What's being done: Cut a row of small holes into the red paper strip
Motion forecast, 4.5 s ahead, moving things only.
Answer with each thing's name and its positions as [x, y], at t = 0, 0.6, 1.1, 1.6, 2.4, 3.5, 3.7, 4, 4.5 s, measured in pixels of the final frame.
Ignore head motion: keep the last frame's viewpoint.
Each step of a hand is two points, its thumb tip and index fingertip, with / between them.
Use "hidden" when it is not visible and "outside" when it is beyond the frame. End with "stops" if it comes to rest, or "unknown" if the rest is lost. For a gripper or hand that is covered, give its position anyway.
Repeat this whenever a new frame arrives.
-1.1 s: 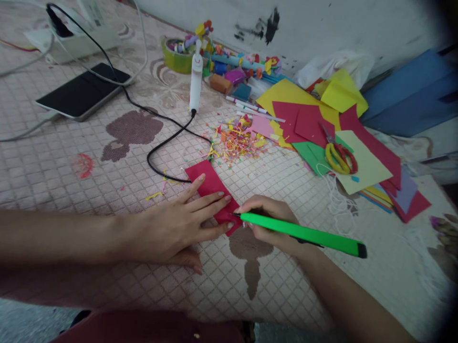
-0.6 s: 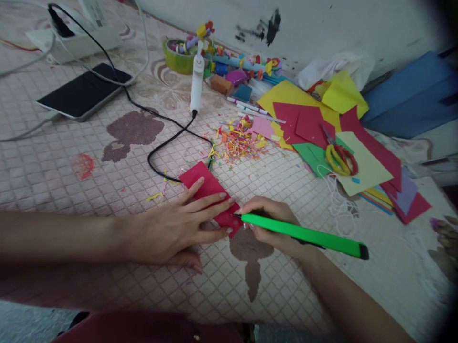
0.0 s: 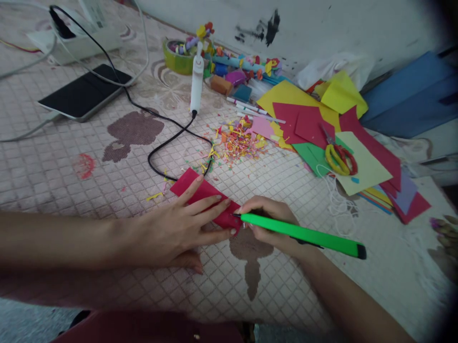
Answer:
red paper strip: [208, 197] [207, 197] [205, 200] [204, 201] [206, 211] [213, 220] stops

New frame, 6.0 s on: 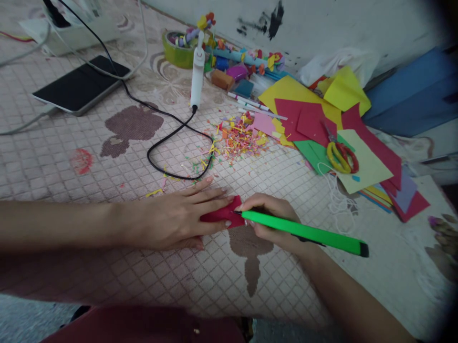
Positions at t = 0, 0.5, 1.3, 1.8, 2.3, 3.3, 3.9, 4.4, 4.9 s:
red paper strip: [212, 216] [212, 218] [205, 229] [204, 232] [204, 233] [204, 236] [207, 239] [209, 243] [210, 244]
left hand: [203, 243]/[236, 226] [204, 248]/[233, 225] [208, 238]/[227, 227] [207, 233]/[228, 229] [203, 225]/[229, 228] [204, 235]/[230, 233] [203, 226]/[228, 227] [202, 239]/[228, 226] [204, 242]/[227, 228]

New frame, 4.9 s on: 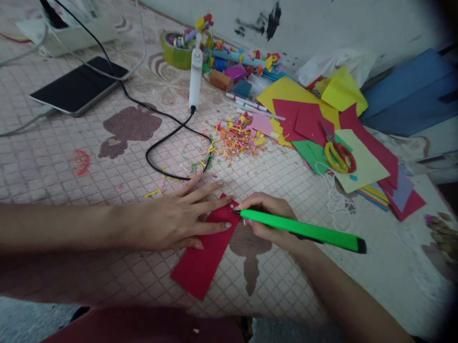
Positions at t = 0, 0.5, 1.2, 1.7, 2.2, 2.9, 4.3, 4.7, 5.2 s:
red paper strip: [209, 244] [211, 246] [214, 247] [217, 248] [223, 247] [224, 247] [234, 248] [239, 247] [238, 247]
green craft knife: [299, 229] [300, 231] [301, 234] [301, 237] [302, 240] [302, 241] [301, 245] [302, 248] [302, 248]
left hand: [203, 242]/[226, 228] [206, 249]/[227, 227] [207, 256]/[226, 231] [208, 256]/[229, 229] [207, 259]/[230, 230] [204, 261]/[227, 232] [199, 255]/[227, 233] [206, 264]/[234, 232] [205, 264]/[234, 232]

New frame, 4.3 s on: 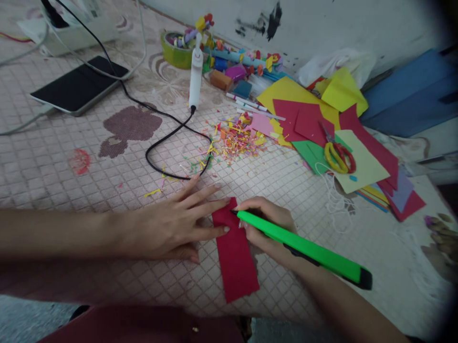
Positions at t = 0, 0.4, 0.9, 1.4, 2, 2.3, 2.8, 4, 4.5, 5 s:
red paper strip: [234, 248] [238, 247] [238, 247] [239, 247] [243, 245] [243, 245] [243, 245] [245, 244] stops
left hand: [198, 255]/[227, 232] [205, 264]/[234, 232] [205, 263]/[233, 232] [204, 263]/[234, 232] [204, 261]/[235, 234] [202, 259]/[235, 234] [202, 259]/[235, 233] [204, 255]/[231, 232] [205, 258]/[233, 232] [206, 258]/[233, 232]

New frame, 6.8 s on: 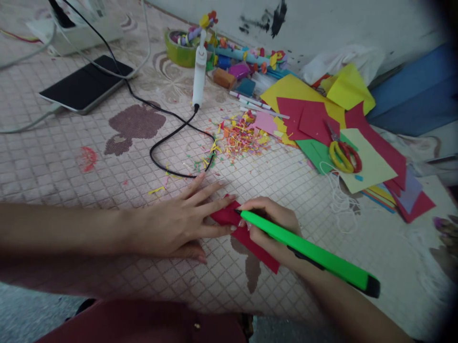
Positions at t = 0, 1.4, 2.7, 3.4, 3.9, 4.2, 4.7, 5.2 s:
red paper strip: [248, 239] [240, 225] [235, 216] [235, 215] [239, 210] [239, 209] [248, 203] [248, 203]
left hand: [203, 253]/[235, 230] [204, 256]/[233, 229] [208, 254]/[235, 228] [207, 251]/[234, 227] [209, 255]/[236, 228] [204, 252]/[235, 227] [210, 261]/[238, 229] [206, 254]/[234, 230]

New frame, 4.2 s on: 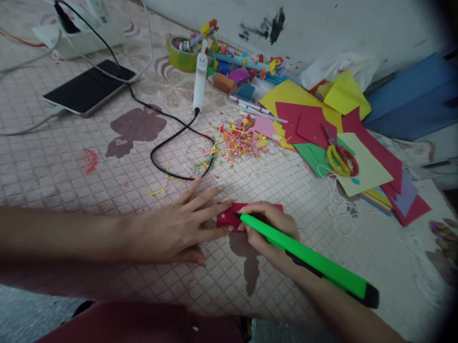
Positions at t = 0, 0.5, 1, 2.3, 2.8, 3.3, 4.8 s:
red paper strip: [238, 212] [246, 206] [247, 205] [249, 202] [249, 202] [248, 201] [246, 198]
green craft knife: [305, 254] [304, 254] [306, 256] [306, 258] [306, 259] [308, 258] [307, 266]
left hand: [203, 255]/[233, 229] [209, 264]/[237, 232] [205, 256]/[233, 233] [211, 264]/[236, 231] [211, 264]/[235, 233] [208, 260]/[233, 233] [209, 258]/[233, 232]

